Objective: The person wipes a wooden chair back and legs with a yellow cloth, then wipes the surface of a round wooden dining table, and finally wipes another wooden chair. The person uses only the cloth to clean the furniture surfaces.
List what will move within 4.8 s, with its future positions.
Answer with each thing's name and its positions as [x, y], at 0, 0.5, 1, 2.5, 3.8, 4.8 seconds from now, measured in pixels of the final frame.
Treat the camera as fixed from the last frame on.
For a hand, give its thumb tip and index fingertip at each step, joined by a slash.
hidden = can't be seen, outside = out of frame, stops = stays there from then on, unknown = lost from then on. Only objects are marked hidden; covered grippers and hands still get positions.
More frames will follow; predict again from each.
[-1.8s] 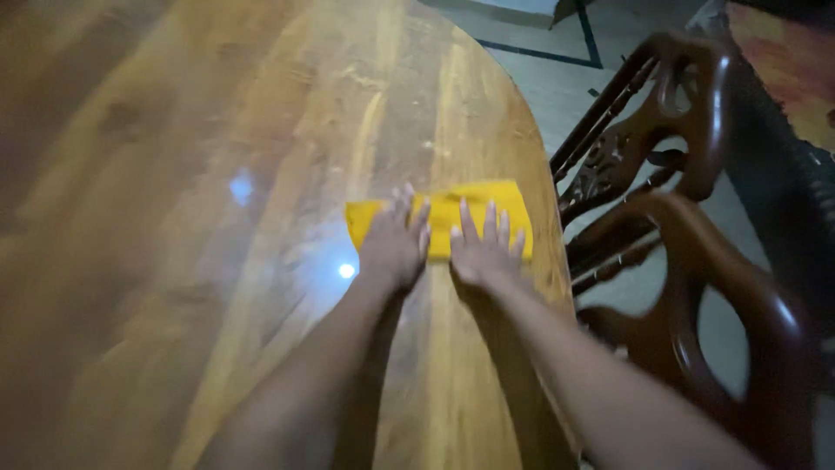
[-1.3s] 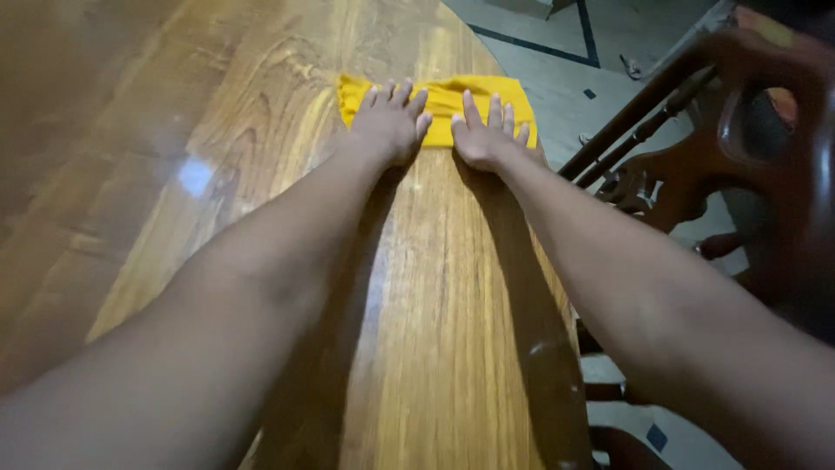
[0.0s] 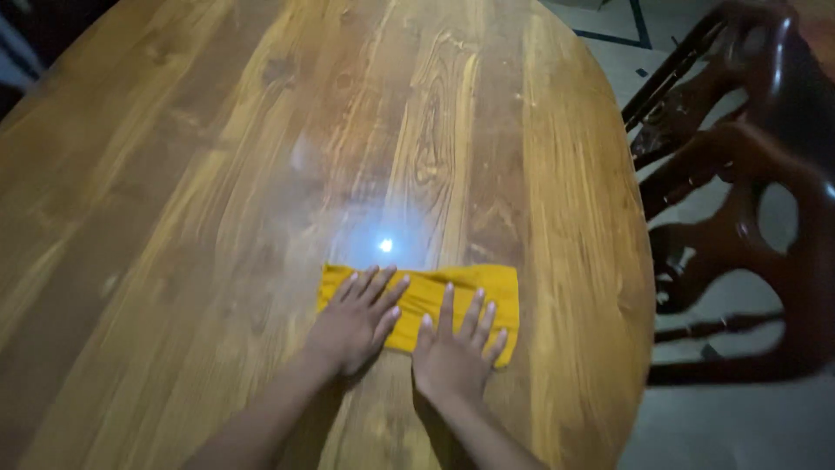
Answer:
yellow cloth: [420, 307] [422, 85] [383, 142] [231, 131] [105, 447] [88, 138]
left hand: [397, 312]/[401, 276] [409, 89]/[407, 67] [368, 152]/[367, 124] [217, 144]/[210, 110] outside/[64, 439] [85, 147]/[57, 115]
right hand: [426, 322]/[454, 288] [431, 92]/[449, 68] [391, 152]/[411, 127] [235, 146]/[257, 115] outside/[119, 418] [90, 158]/[105, 122]

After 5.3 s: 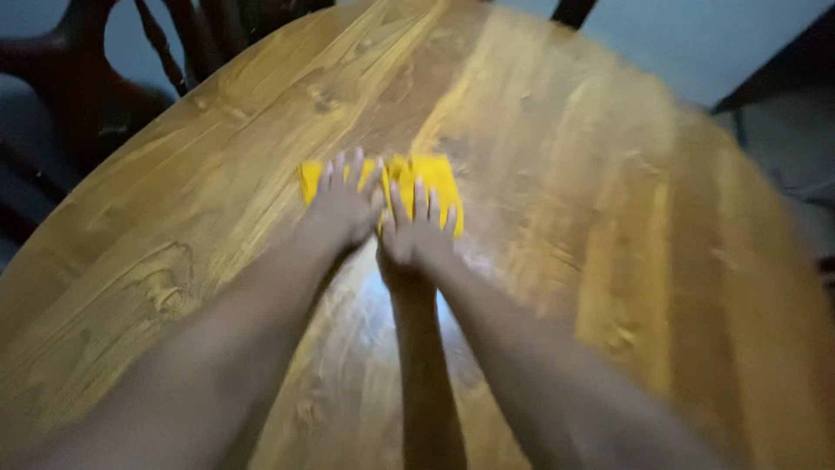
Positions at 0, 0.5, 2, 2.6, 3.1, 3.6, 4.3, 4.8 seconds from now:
yellow cloth: [385, 189] [414, 393] [587, 469] [549, 357] [535, 309] outside [655, 399] [555, 209]
left hand: [383, 194]/[377, 159] [404, 420]/[400, 373] outside/[567, 449] [556, 383]/[524, 336] [544, 335]/[514, 297] outside/[654, 460] [685, 443]/[636, 390] [568, 229]/[532, 205]
right hand: [385, 219]/[394, 184] [413, 445]/[430, 389] outside/[613, 438] [561, 385]/[568, 332] [544, 331]/[547, 284] outside/[706, 440] [671, 424]/[667, 360] [572, 229]/[563, 191]

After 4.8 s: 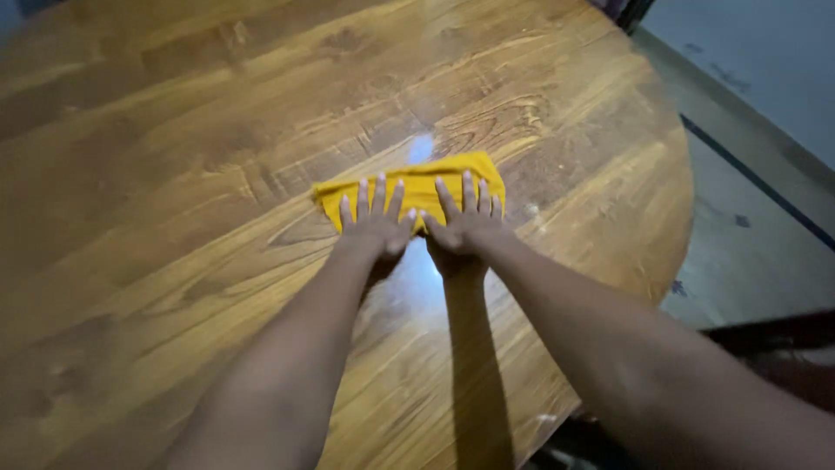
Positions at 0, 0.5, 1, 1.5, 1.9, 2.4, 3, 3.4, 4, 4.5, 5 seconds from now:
yellow cloth: [415, 193] [406, 137] [377, 167] [367, 294] [394, 218] [373, 97] [398, 167] [435, 252] [435, 186] [393, 75] [472, 183]
left hand: [414, 215]/[398, 183] [408, 152]/[391, 127] [379, 185]/[362, 153] [365, 330]/[353, 287] [398, 240]/[379, 210] [377, 114]/[359, 93] [405, 186]/[384, 161] [445, 274]/[420, 241] [443, 205]/[419, 181] [402, 91]/[382, 74] [495, 204]/[464, 181]
right hand: [421, 217]/[440, 179] [416, 163]/[424, 128] [388, 189]/[401, 149] [375, 321]/[394, 270] [407, 244]/[413, 204] [385, 116]/[386, 83] [414, 193]/[411, 156] [458, 283]/[452, 239] [449, 211]/[446, 178] [408, 92]/[402, 68] [494, 211]/[480, 178]

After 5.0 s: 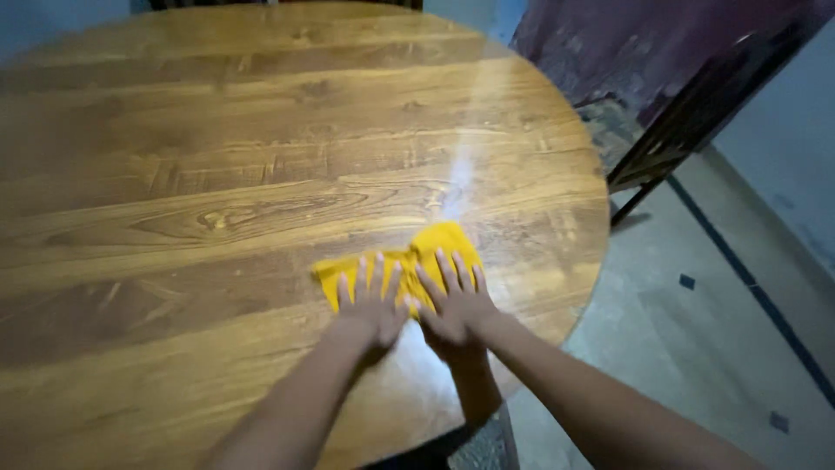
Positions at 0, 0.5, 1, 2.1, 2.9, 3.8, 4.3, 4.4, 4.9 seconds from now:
yellow cloth: [404, 270] [412, 356] [443, 221] [511, 287] [514, 216] [496, 119] [483, 79] [480, 69] [474, 28]
left hand: [412, 301]/[397, 265] [417, 391]/[399, 342] [451, 234]/[436, 209] [529, 319]/[506, 285] [528, 237]/[504, 211] [504, 135]/[485, 117] [492, 92]/[478, 77] [489, 81]/[475, 67] [485, 36]/[472, 27]
right hand: [416, 307]/[422, 267] [430, 409]/[434, 353] [456, 251]/[456, 222] [527, 304]/[521, 267] [526, 231]/[525, 200] [506, 129]/[505, 109] [492, 91]/[490, 76] [489, 81]/[487, 66] [485, 37]/[481, 25]

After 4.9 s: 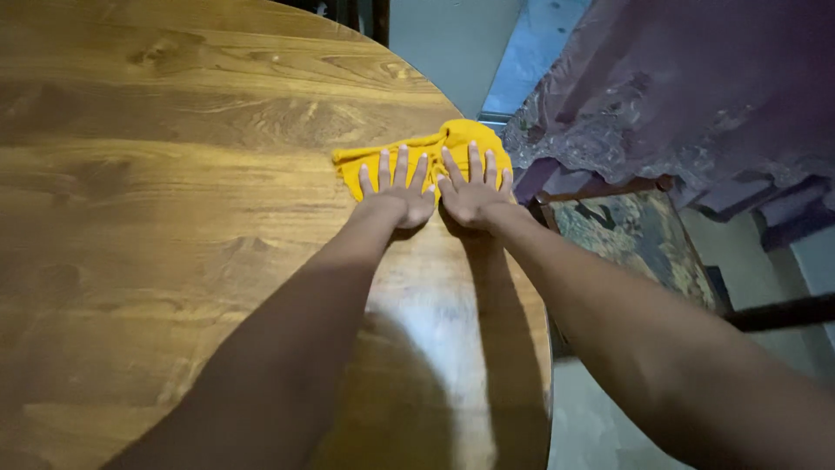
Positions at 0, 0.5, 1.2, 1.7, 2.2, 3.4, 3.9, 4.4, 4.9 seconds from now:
yellow cloth: [425, 159] [390, 91] [555, 229] [677, 280] [761, 390] outside outside outside outside
wooden chair with patterned seat: [652, 268] [652, 268] [652, 268] [652, 268] [603, 355] [651, 390] [626, 415] outside outside
left hand: [433, 185]/[423, 155] [425, 103]/[408, 75] [565, 242]/[546, 204] [671, 319]/[643, 284] [731, 369]/[709, 338] outside outside outside [550, 467]/[567, 432]
right hand: [440, 180]/[447, 150] [431, 115]/[432, 93] [609, 245]/[603, 217] [729, 314]/[714, 288] [809, 401]/[798, 367] outside outside outside outside

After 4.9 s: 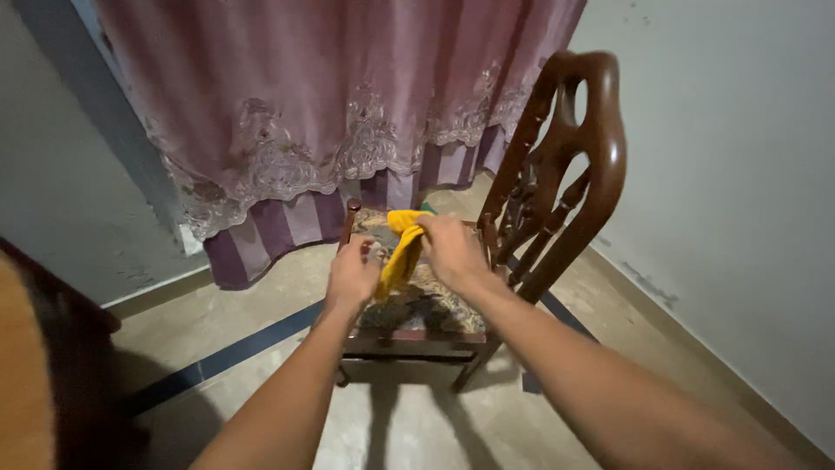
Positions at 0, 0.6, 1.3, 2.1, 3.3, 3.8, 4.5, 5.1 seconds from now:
yellow cloth: [403, 243] [343, 244] [331, 235] [314, 238] [363, 248] [366, 248] [440, 245] [407, 244]
wooden chair with patterned seat: [450, 274] [450, 274] [392, 221] [386, 210] [368, 220] [380, 214] [368, 220] [365, 222]
left hand: [370, 262]/[370, 240] [334, 243]/[329, 232] [277, 229]/[264, 228] [305, 251]/[305, 237] [285, 255]/[284, 248] [331, 262]/[334, 249] [325, 260]/[327, 256] [317, 266]/[323, 247]
right hand: [419, 239]/[414, 226] [357, 246]/[351, 229] [343, 268]/[342, 246] [311, 262]/[310, 250] [367, 262]/[367, 248] [366, 262]/[368, 249] [442, 265]/[437, 255] [407, 257]/[413, 246]

